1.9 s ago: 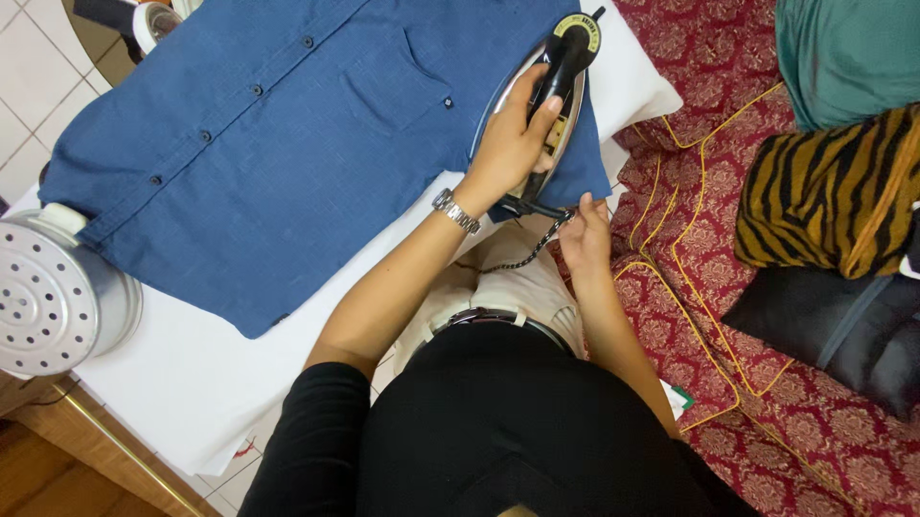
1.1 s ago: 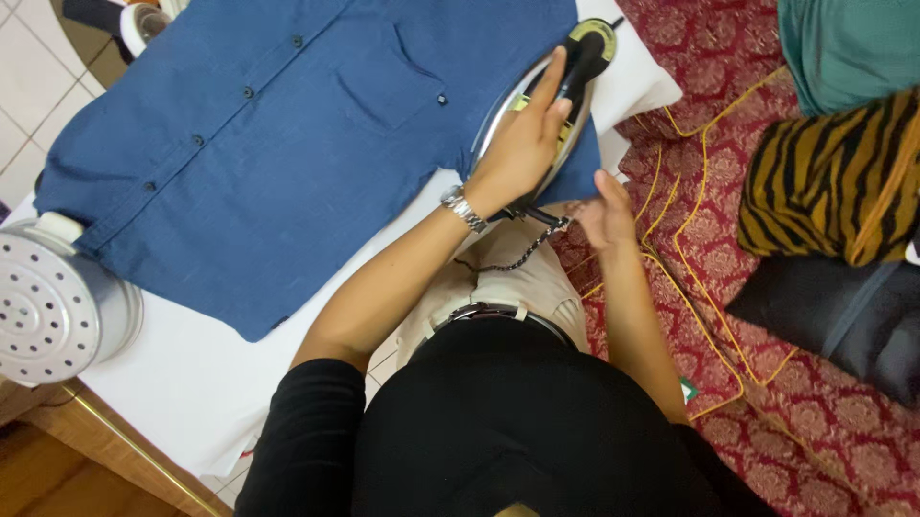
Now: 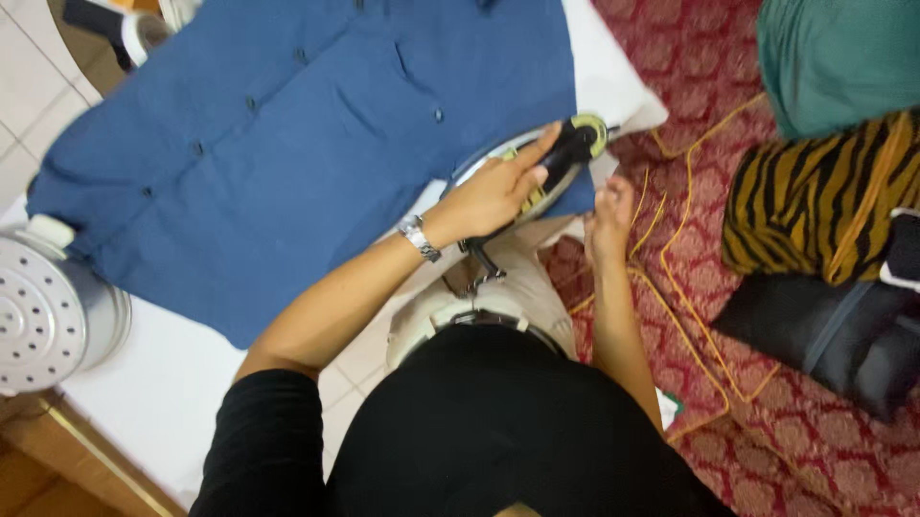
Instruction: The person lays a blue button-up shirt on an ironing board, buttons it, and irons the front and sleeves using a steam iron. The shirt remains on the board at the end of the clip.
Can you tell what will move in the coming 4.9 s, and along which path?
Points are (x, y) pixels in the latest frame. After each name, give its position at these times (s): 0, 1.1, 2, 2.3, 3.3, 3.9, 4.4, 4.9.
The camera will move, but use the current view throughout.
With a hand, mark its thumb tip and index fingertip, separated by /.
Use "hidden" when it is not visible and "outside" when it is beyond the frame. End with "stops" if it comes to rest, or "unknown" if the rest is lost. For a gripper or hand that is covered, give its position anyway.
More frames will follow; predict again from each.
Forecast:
black and chrome iron: (525, 175) (533, 126) (536, 122) (542, 120) (481, 131) (246, 221) (310, 197) (321, 181)
blue button-up shirt: (302, 151) (305, 89) (305, 89) (305, 89) (305, 89) (318, 107) (319, 93) (319, 93)
left hand: (548, 170)/(562, 116) (559, 111)/(552, 56) (563, 104)/(550, 102) (569, 106)/(554, 108) (440, 116)/(460, 121) (187, 236)/(215, 219) (308, 179)/(294, 162) (329, 169)/(313, 164)
right hand: (603, 191)/(609, 181) (609, 188)/(621, 193) (625, 15)/outside (593, 12)/outside (593, 66)/(589, 64) (526, 176)/(528, 171) (456, 47)/(472, 33) (437, 72)/(409, 24)

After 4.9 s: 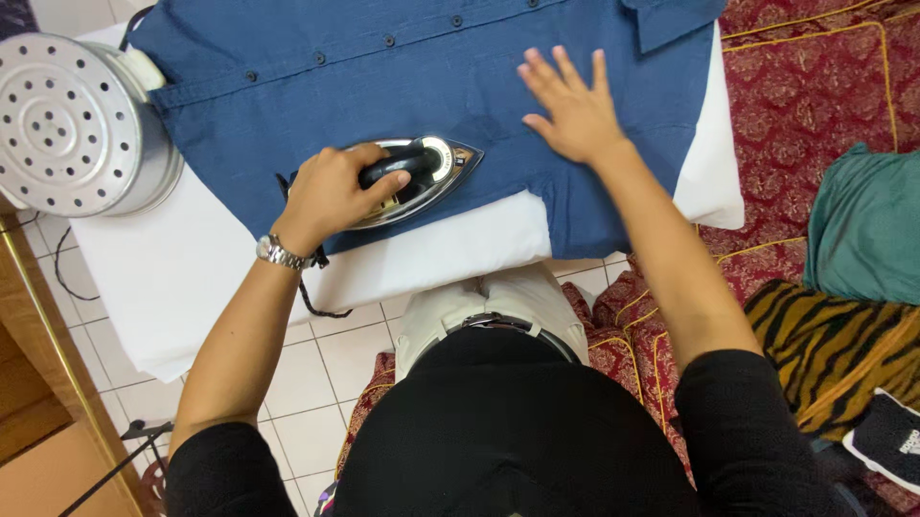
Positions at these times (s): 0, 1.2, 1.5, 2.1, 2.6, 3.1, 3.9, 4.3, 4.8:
black and chrome iron: (391, 184) (447, 187) (436, 198) (482, 181) (507, 161) (348, 207) (271, 205) (270, 169) (399, 137)
blue button-up shirt: (428, 98) (408, 110) (411, 106) (415, 106) (406, 110) (406, 112) (439, 90) (456, 78) (457, 82)
left hand: (406, 179)/(389, 163) (482, 188)/(460, 176) (470, 207)/(450, 194) (512, 183)/(486, 182) (544, 155)/(514, 155) (373, 210)/(353, 193) (286, 194)/(256, 184) (281, 148)/(247, 144) (423, 121)/(382, 112)
right hand: (527, 123)/(523, 71) (569, 230)/(564, 217) (580, 231)/(580, 215) (578, 241)/(586, 228) (574, 260)/(563, 248) (539, 228)/(553, 206) (672, 61)/(707, 43) (695, 32)/(721, 36) (693, 36)/(715, 40)

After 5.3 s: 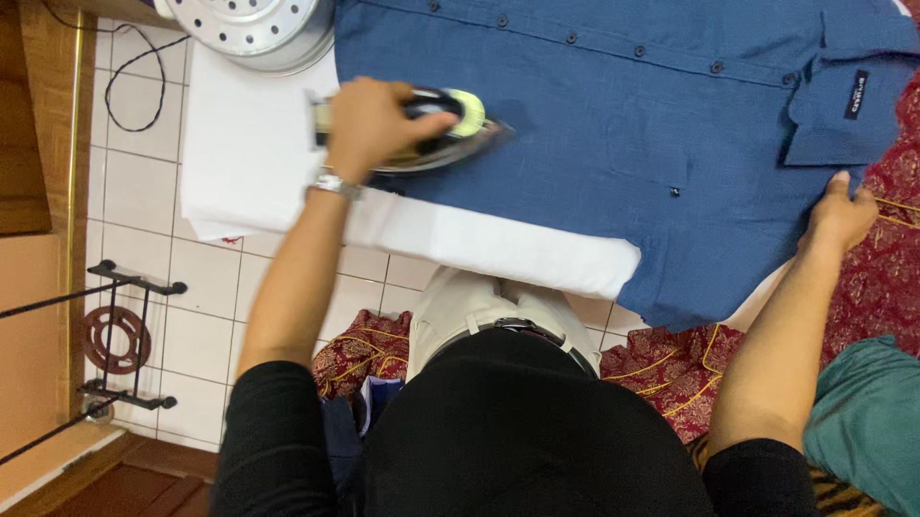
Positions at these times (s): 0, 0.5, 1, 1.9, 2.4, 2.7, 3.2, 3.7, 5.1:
black and chrome iron: (410, 129) (504, 193) (400, 184) (579, 177) (445, 70) (523, 96) (504, 93) (504, 93) (581, 105)
blue button-up shirt: (604, 108) (611, 105) (611, 110) (594, 105) (600, 115) (612, 120) (613, 121) (611, 120) (580, 133)
perforated metal steamer pot: (256, 20) (256, 20) (256, 20) (256, 20) (256, 20) (256, 20) (236, 2) (237, 6) outside
left hand: (456, 124)/(422, 108) (554, 215)/(532, 186) (432, 195)/(400, 170) (626, 200)/(609, 162) (494, 53)/(454, 41) (579, 84)/(536, 62) (285, 17)/outside (294, 46)/outside (649, 109)/(657, 74)
right hand: (846, 166)/(860, 178) (849, 170)/(877, 176) (852, 176)/(868, 187) (852, 188)/(851, 198) (847, 191)/(846, 201) (852, 190)/(853, 200) (857, 186)/(868, 191) (848, 179)/(854, 190) (853, 157)/(848, 167)

